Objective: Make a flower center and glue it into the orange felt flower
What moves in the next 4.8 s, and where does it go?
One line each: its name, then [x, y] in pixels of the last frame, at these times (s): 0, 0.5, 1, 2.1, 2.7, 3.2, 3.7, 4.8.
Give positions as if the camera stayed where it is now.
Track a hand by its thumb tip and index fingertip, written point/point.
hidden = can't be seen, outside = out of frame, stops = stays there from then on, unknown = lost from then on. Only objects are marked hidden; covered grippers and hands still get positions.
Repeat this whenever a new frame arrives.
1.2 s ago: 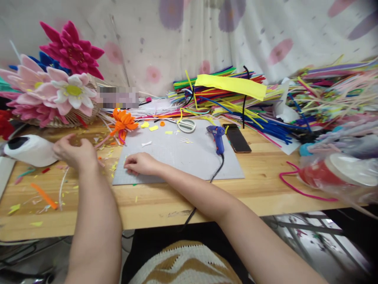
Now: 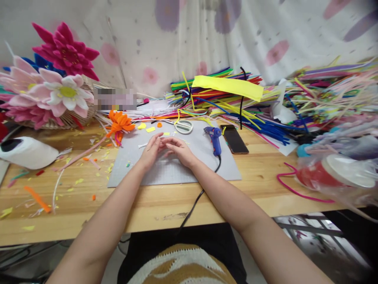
thin white flower stamen: hidden hidden hidden hidden hidden [145, 145] [146, 145] [167, 151]
left hand: [160, 137]/[163, 133] [125, 137]/[123, 133] unknown
right hand: [165, 145]/[162, 143] [177, 139]/[175, 137] [173, 141]/[174, 139] [175, 141]/[176, 138] [154, 143]/[149, 138] [150, 144]/[145, 138] [151, 144]/[145, 137] [174, 149]/[172, 143]

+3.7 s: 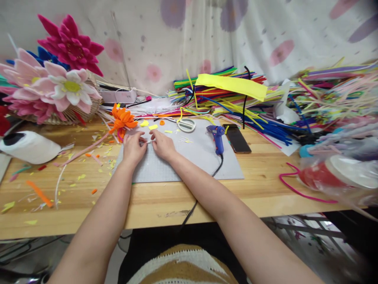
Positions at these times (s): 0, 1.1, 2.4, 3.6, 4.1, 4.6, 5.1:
blue hot glue gun: [217, 136] [217, 136] [219, 131] [196, 144] stops
thin white flower stamen: [149, 142] [170, 149] [167, 144] [174, 144] stops
left hand: [146, 143]/[146, 134] [147, 136]/[148, 131] [165, 139]/[165, 140] [172, 146]/[173, 147] stops
right hand: [154, 141]/[148, 134] [177, 147]/[175, 140] [208, 132]/[211, 134] [192, 150]/[192, 147] stops

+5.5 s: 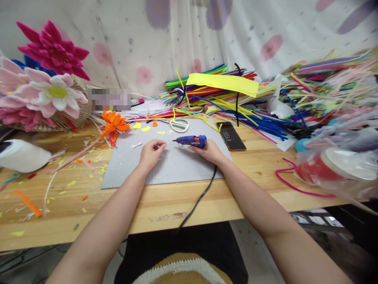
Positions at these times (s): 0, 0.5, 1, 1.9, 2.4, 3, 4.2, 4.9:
blue hot glue gun: [193, 141] [216, 128] [211, 135] stops
small yellow felt strip: [161, 133] [161, 133] [161, 133] [160, 128] [170, 146] stops
thin white flower stamen: [167, 149] [166, 149] [155, 147] [157, 150] [159, 152] [166, 148] stops
left hand: [165, 145]/[166, 145] [164, 144]/[164, 145] [152, 140]/[153, 140] [142, 135]/[143, 135] [157, 142]/[158, 143] [169, 146]/[166, 149] stops
right hand: [189, 148]/[190, 145] [208, 132]/[211, 131] [209, 127]/[221, 113] [161, 129]/[160, 129] [172, 147]/[174, 142] [171, 145]/[174, 141] stops

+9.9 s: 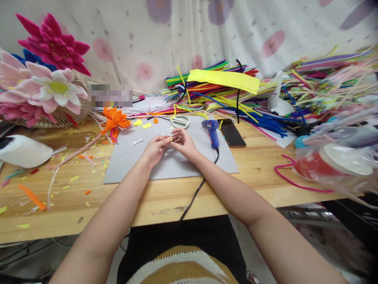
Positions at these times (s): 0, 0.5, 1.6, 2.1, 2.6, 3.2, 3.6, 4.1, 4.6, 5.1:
left hand: [173, 140]/[164, 142] [173, 139]/[166, 142] [173, 138]/[169, 139] [172, 140]/[166, 141] [173, 134]/[172, 138] stops

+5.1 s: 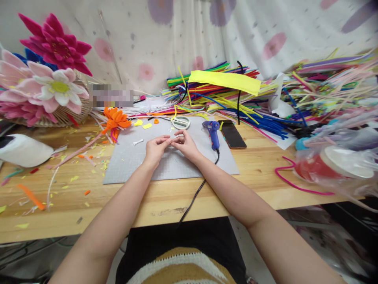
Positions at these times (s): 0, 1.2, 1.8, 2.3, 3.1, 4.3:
blue hot glue gun: [213, 133] [213, 133] [207, 125] [185, 139] [185, 139] [187, 136]
small yellow felt strip: [171, 140] [162, 139] [161, 141] [163, 143] stops
left hand: [174, 139]/[172, 140] [163, 136]/[161, 138] [161, 139]/[161, 140] [163, 139]/[163, 141] [164, 140]/[163, 141] [167, 140]/[165, 142]
right hand: [170, 143]/[176, 136] [210, 138]/[216, 142] [198, 129]/[198, 131] [181, 146]/[187, 148] [181, 146]/[186, 148] [182, 142]/[189, 146]

